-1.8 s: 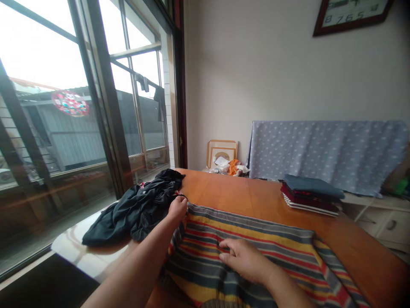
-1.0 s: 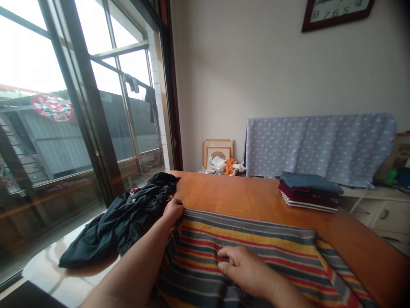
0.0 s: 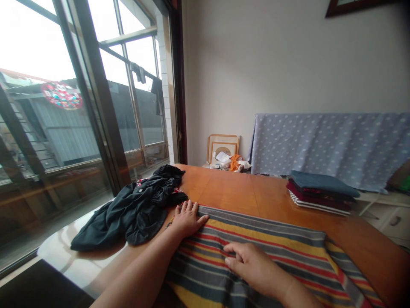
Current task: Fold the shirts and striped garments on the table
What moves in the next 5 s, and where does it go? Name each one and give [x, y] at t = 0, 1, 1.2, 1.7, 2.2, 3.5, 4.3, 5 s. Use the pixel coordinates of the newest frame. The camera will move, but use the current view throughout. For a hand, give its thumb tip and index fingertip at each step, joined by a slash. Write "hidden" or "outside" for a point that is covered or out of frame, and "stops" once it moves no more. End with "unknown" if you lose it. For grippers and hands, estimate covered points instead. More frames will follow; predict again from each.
multicolored striped sweater: [256, 258] [249, 272] [247, 266] [244, 269] [242, 276] [238, 270] [240, 270] [236, 266]
left hand: [208, 217]/[198, 204] [202, 250]/[196, 229] [200, 253]/[194, 230] [202, 251]/[194, 229] [207, 252]/[202, 232] [225, 297]/[218, 257] [225, 297]/[217, 257] [218, 297]/[224, 273]
right hand: [228, 261]/[223, 255] [225, 265]/[223, 257] [224, 265]/[222, 255] [234, 273]/[229, 264] [297, 297]/[282, 277] outside/[290, 285] outside/[289, 284] unknown

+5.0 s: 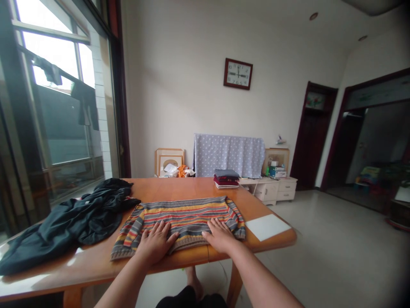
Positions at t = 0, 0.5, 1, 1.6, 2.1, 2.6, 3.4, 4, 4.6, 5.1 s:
left hand: [173, 240]/[176, 231] [171, 241]/[178, 233] [174, 239]/[176, 231] [178, 236]/[171, 226] [178, 235]/[171, 225] [177, 235]/[170, 225] [178, 228]/[174, 223] [227, 227]/[225, 228] [236, 221]/[233, 222] [227, 224]/[225, 218]

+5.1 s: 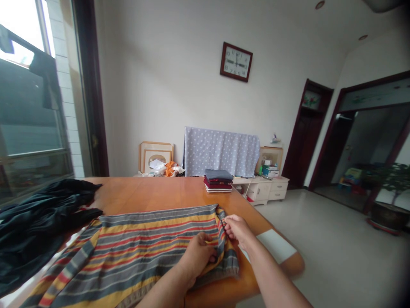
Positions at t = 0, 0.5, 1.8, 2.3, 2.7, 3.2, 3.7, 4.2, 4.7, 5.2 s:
multicolored striped sweater: [147, 252] [144, 251] [144, 258] [130, 261] [124, 264] [125, 263] [123, 265] [120, 262] [118, 263] [125, 262]
left hand: [216, 252]/[213, 241] [227, 255]/[221, 247] [211, 247]/[211, 243] [179, 256]/[178, 238] [152, 271]/[160, 253] [148, 264]/[148, 262] [147, 263]/[147, 255] [145, 267]/[147, 259] [142, 269]/[147, 260] [94, 259]/[94, 252]
right hand: [224, 218]/[224, 222] [225, 243]/[225, 231] [209, 206]/[209, 205] [181, 207]/[182, 207] [167, 217]/[166, 216] [168, 206]/[167, 211] [148, 228]/[154, 218] [150, 225]/[152, 219] [156, 241]/[155, 237] [146, 272]/[153, 249]

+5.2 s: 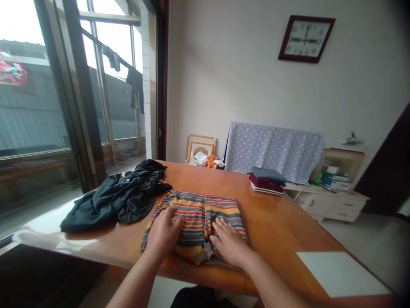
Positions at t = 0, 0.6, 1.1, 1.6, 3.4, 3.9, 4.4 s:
multicolored striped sweater: [197, 226] [197, 227] [201, 225] [201, 227] [225, 225] stops
left hand: [181, 217]/[178, 212] [164, 228]/[156, 230] [167, 229]/[158, 234] [177, 220]/[176, 217] [223, 243]/[225, 233] [222, 253]/[223, 239] [237, 279]/[238, 251]
right hand: [212, 239]/[213, 224] [195, 216]/[200, 221] [159, 201]/[167, 203] unknown

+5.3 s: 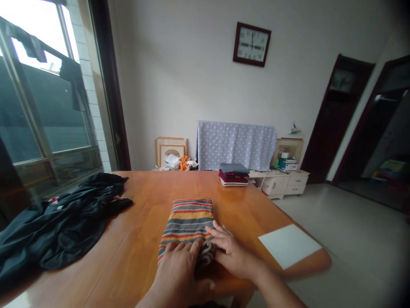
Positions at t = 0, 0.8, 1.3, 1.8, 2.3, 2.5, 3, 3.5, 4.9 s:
multicolored striped sweater: [189, 231] [180, 233] [191, 248] [191, 247] [195, 248] [195, 244] [193, 241] [191, 246] [190, 242]
left hand: [206, 278]/[204, 249] [167, 207]/[166, 203] [168, 216]/[165, 221] [165, 213]/[166, 204] [176, 217]/[178, 215] [173, 219]/[175, 219] [168, 215]/[169, 216] [167, 213]/[166, 216] [198, 210]/[196, 204]
right hand: [213, 253]/[203, 244] [219, 220]/[218, 219] [212, 215]/[213, 217] [221, 203]/[222, 208] [222, 217]/[224, 218] [224, 226]/[223, 223] [224, 213]/[225, 213] [224, 217]/[224, 217] [226, 214]/[226, 213]

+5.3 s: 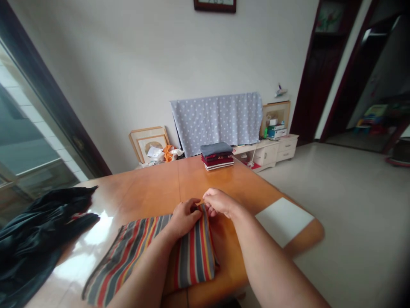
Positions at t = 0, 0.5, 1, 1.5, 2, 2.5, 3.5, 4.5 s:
multicolored striped sweater: [157, 254] [154, 255] [150, 258] [147, 258] [147, 257] [149, 253] [149, 254] [151, 256]
left hand: [200, 213]/[202, 204] [187, 209]/[186, 206] [183, 209]/[181, 204] [183, 208]/[181, 204] [193, 208]/[192, 208] [199, 212]/[200, 210] [202, 214]/[205, 220] [196, 210]/[197, 202]
right hand: [203, 202]/[203, 202] [208, 195]/[209, 195] [210, 233]/[210, 235] [203, 248]/[198, 245] [200, 264]/[210, 271] [207, 259]/[221, 270] [206, 264]/[218, 275] [182, 220]/[193, 206]

